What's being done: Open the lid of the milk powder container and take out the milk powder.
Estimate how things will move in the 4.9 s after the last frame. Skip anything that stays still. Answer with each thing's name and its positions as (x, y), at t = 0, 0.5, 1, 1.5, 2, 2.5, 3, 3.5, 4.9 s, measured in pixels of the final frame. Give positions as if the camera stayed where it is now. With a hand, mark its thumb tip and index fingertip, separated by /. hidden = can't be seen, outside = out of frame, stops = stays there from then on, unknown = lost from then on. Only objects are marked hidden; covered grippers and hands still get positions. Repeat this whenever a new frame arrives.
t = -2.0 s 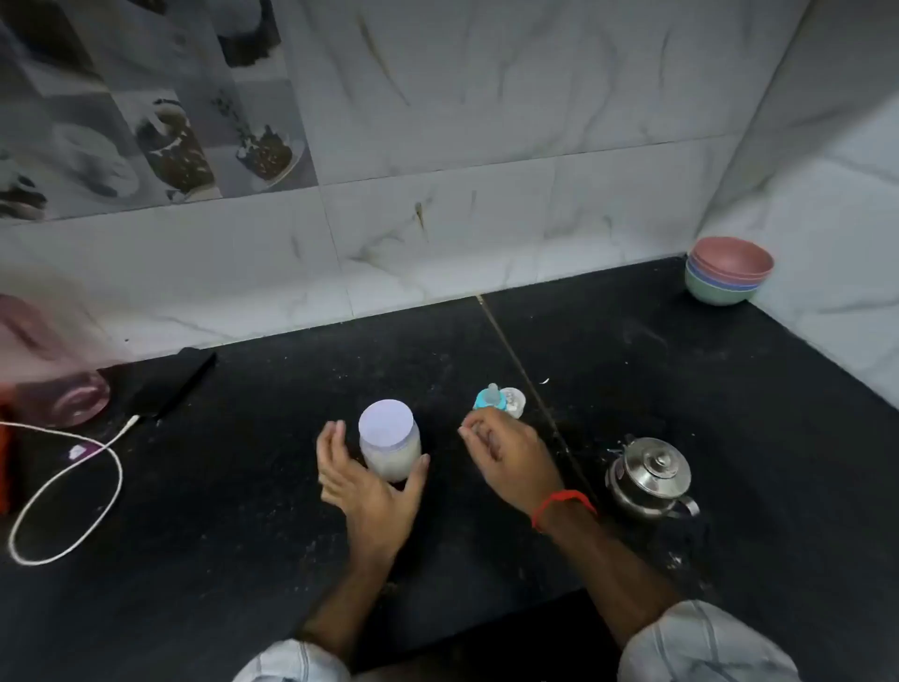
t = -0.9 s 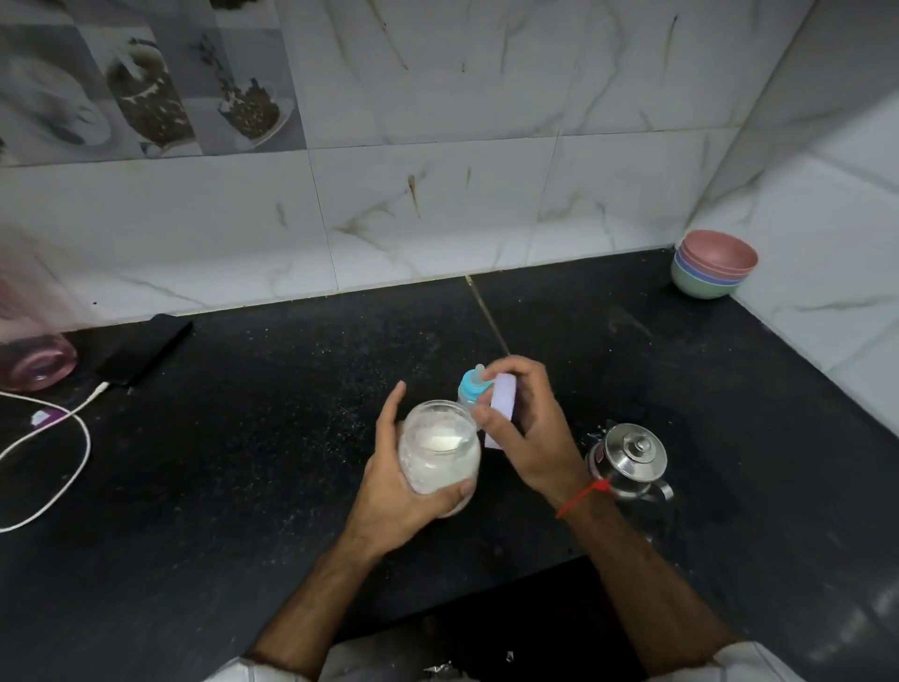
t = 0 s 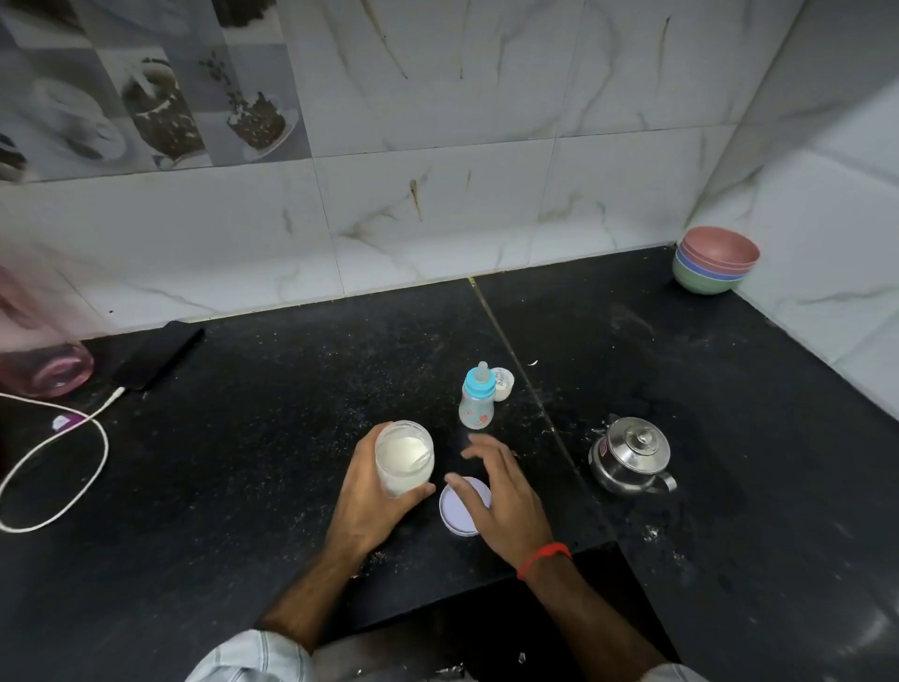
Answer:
milk powder jar: (405, 458) (415, 465) (416, 451) (430, 442) (444, 439) (430, 440) (427, 438) (425, 443) (445, 452)
small measuring scoop: (421, 458) (429, 448) (437, 437) (449, 424) (480, 401) (519, 360) (505, 377) (507, 380) (458, 430)
left hand: (435, 492)/(392, 425) (452, 496)/(415, 428) (454, 482)/(409, 417) (458, 475)/(421, 404) (470, 470)/(428, 397) (458, 471)/(415, 401) (454, 470)/(412, 400) (452, 473)/(409, 404) (481, 482)/(432, 412)
right hand: (452, 476)/(462, 456) (426, 459)/(440, 442) (432, 437)/(441, 422) (454, 414)/(470, 424) (505, 400)/(505, 407) (542, 374)/(532, 372) (527, 403)/(515, 394) (522, 403)/(515, 390) (468, 439)/(467, 447)

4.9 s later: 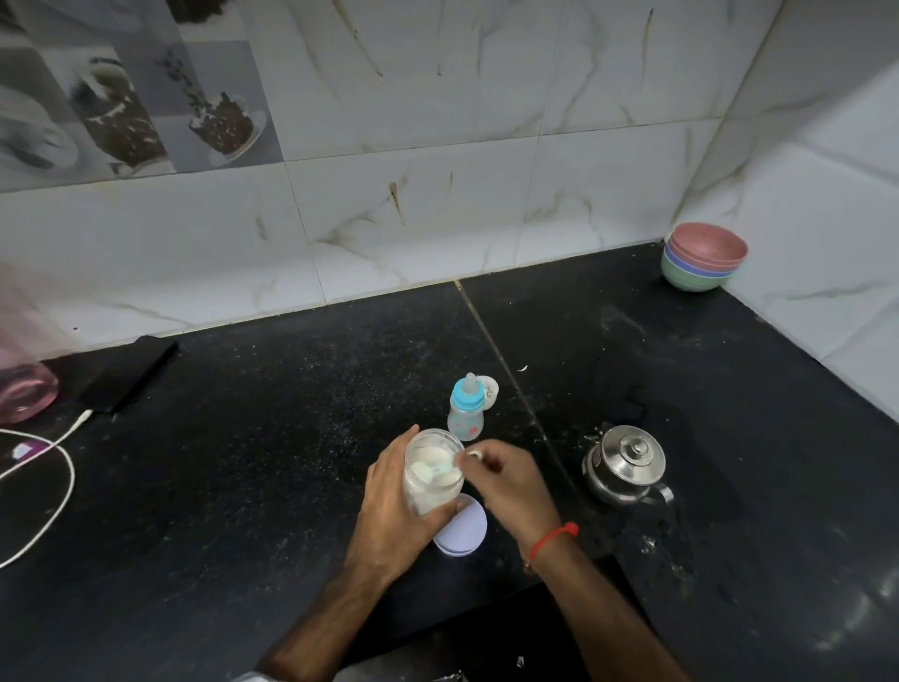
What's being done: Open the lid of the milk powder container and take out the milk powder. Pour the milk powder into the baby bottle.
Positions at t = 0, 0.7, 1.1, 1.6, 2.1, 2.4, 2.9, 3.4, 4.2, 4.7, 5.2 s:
milk powder jar: (433, 472) (383, 475) (363, 443) stops
lavender jar lid: (462, 527) (448, 529) (432, 535) (460, 569) stops
small measuring scoop: (442, 468) (381, 447) stops
clear baby bottle: (465, 420) (465, 420) (465, 420) (461, 424) (448, 464) (465, 471) (465, 477) (446, 470) (427, 470) (434, 472) (442, 463)
blue bottle ring with teat: (468, 391) (468, 391) (468, 391) (468, 391) (459, 427) (479, 439) (480, 449) (507, 434) (481, 479) stops
left hand: (471, 504)/(419, 430) (423, 504)/(373, 444) (404, 469)/(340, 416) (417, 502)/(375, 437) (481, 457)/(455, 414) (496, 472)/(477, 436) (498, 475)/(474, 432) (478, 483)/(449, 443) (458, 480)/(430, 445) (466, 482)/(441, 448) (472, 472)/(446, 440)
right hand: (457, 458)/(456, 466) (443, 546)/(430, 491) (429, 546)/(423, 479) (452, 405)/(482, 367) (435, 442)/(457, 420) (480, 464)/(470, 401) (484, 466)/(489, 383) (494, 448)/(509, 395) (485, 430)/(498, 392) (476, 404)/(490, 380) (489, 416)/(503, 375)

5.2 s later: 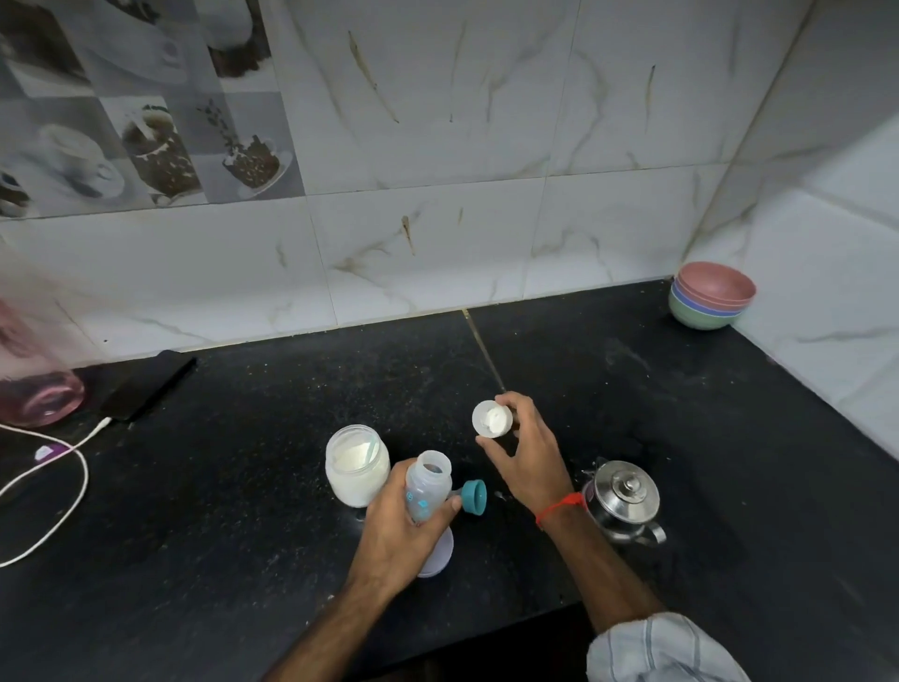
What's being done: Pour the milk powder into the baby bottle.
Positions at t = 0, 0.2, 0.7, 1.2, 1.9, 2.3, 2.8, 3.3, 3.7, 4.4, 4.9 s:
clear baby bottle: (428, 487) (437, 493) (438, 509) (468, 515) (494, 517) (499, 519) stops
small translucent bottle cap: (492, 419) (502, 450) (514, 478) (514, 481) (516, 485) (518, 487) (519, 493) (518, 497) (522, 495) (515, 502) (520, 497)
left hand: (459, 497)/(436, 464) (467, 507)/(442, 468) (466, 527)/(440, 485) (501, 536)/(475, 485) (525, 538)/(499, 482) (533, 538)/(509, 485) stops
right hand: (482, 443)/(496, 404) (495, 476)/(503, 437) (505, 497)/(513, 462) (513, 499)/(505, 442) (529, 504)/(505, 459) (534, 505)/(507, 459) (538, 508)/(509, 466) (538, 509)/(509, 466) (540, 509)/(508, 469) (538, 512)/(502, 477) (526, 517)/(509, 468)

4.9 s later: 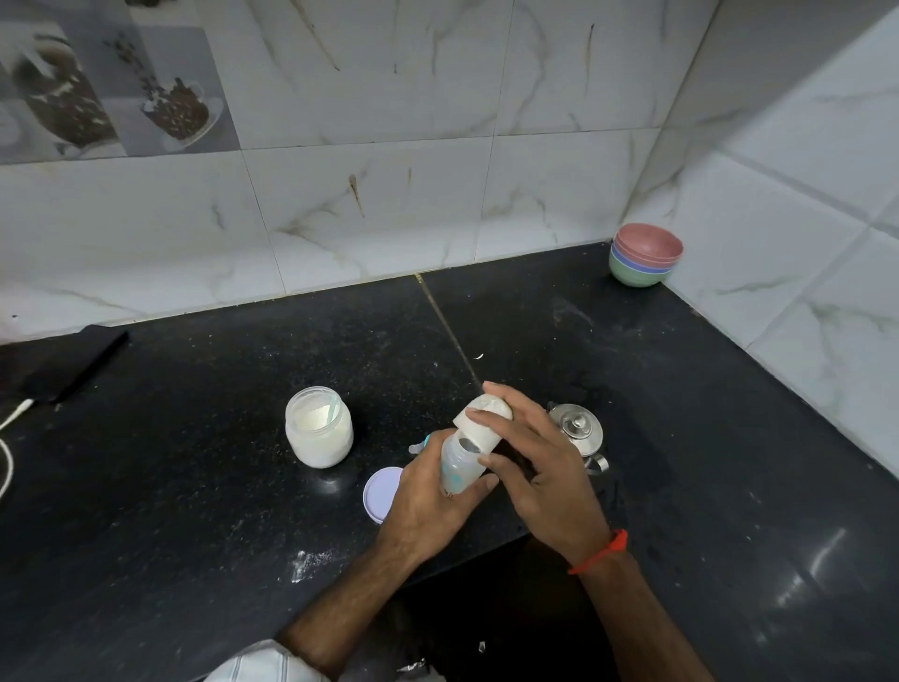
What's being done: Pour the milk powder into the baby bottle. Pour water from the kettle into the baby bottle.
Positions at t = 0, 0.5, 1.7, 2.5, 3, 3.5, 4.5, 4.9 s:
clear baby bottle: (462, 464) (426, 471) (458, 466) (473, 476) (492, 492) (490, 505) (491, 510) (491, 513)
small translucent bottle cap: (483, 422) (482, 463) stops
small steel kettle: (579, 433) (579, 433) (578, 441) (584, 448) (611, 489) (590, 508) stops
left hand: (493, 474)/(468, 430) (457, 485)/(430, 439) (483, 483)/(458, 442) (497, 490)/(475, 447) (516, 508)/(498, 460) (517, 526)/(496, 469) (519, 534)/(499, 472) (519, 536)/(496, 476)
right hand: (487, 452)/(470, 407) (466, 485)/(489, 451) (593, 443)/(594, 451) (605, 452)/(593, 472) (643, 464)/(626, 485) (605, 474)/(620, 499) (594, 474)/(618, 494) (599, 470)/(620, 488)

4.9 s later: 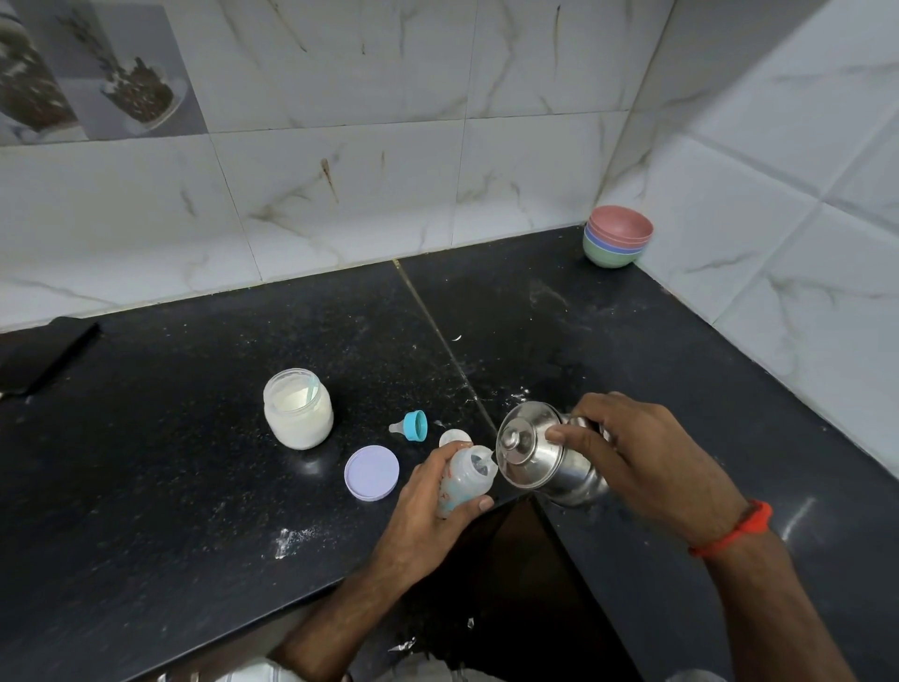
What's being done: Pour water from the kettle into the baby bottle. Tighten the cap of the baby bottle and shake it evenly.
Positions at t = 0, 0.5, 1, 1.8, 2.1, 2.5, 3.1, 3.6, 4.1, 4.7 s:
clear baby bottle: (466, 480) (467, 481) (467, 480) (467, 472) (465, 466) (465, 459) (431, 453) (386, 457) (367, 465) (381, 469)
small steel kettle: (549, 453) (555, 448) (552, 443) (543, 428) (541, 436) (546, 424) stops
left hand: (492, 499)/(470, 445) (491, 501)/(471, 446) (488, 501)/(471, 448) (491, 491)/(473, 440) (489, 486)/(472, 438) (491, 479)/(468, 431) (458, 467)/(433, 425) (417, 469)/(386, 432) (398, 478)/(364, 437) (417, 477)/(386, 427)
right hand: (559, 425)/(582, 445) (564, 422)/(588, 444) (561, 422)/(586, 440) (554, 416)/(579, 432) (553, 423)/(577, 444) (581, 411)/(579, 442) (580, 415)/(567, 439) (589, 417)/(601, 419) (402, 447)/(401, 410) (389, 444)/(388, 415)

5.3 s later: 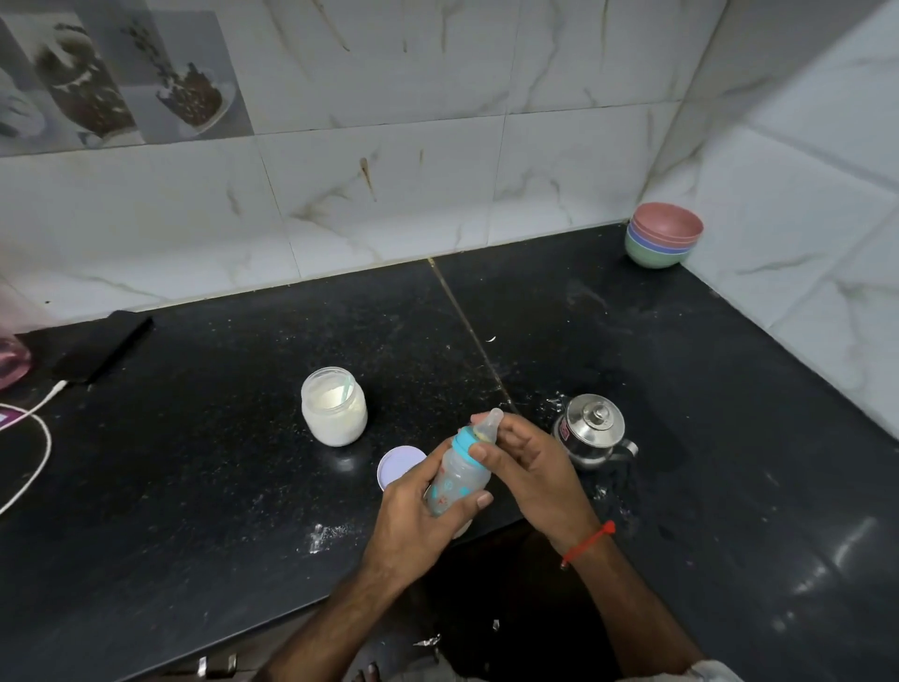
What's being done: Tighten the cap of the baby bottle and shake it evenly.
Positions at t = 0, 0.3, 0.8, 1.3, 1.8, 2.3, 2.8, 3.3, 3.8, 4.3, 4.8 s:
clear baby bottle: (455, 481) (459, 480) (460, 479) (459, 474) (464, 477) (471, 483) (461, 479) (457, 471) (480, 482) (480, 467) (491, 451)
blue bottle ring with teat: (476, 442) (480, 439) (483, 441) (480, 435) (486, 438) (494, 437) (480, 434) (475, 431) (518, 449) (519, 432) (538, 422)
left hand: (485, 494)/(468, 438) (490, 496)/(471, 438) (488, 495)/(471, 428) (494, 490)/(466, 423) (499, 490)/(471, 419) (497, 495)/(478, 431) (489, 481)/(466, 423) (491, 470)/(456, 411) (505, 504)/(504, 456) (512, 489)/(511, 446) (516, 470)/(502, 410)
right hand: (474, 446)/(473, 420) (460, 448)/(471, 421) (458, 464)/(473, 404) (493, 453)/(500, 402) (491, 464)/(504, 406) (499, 453)/(504, 399) (488, 459)/(487, 411) (492, 448)/(501, 394) (476, 459)/(499, 381) (476, 436)/(490, 374) (494, 399)/(496, 386)

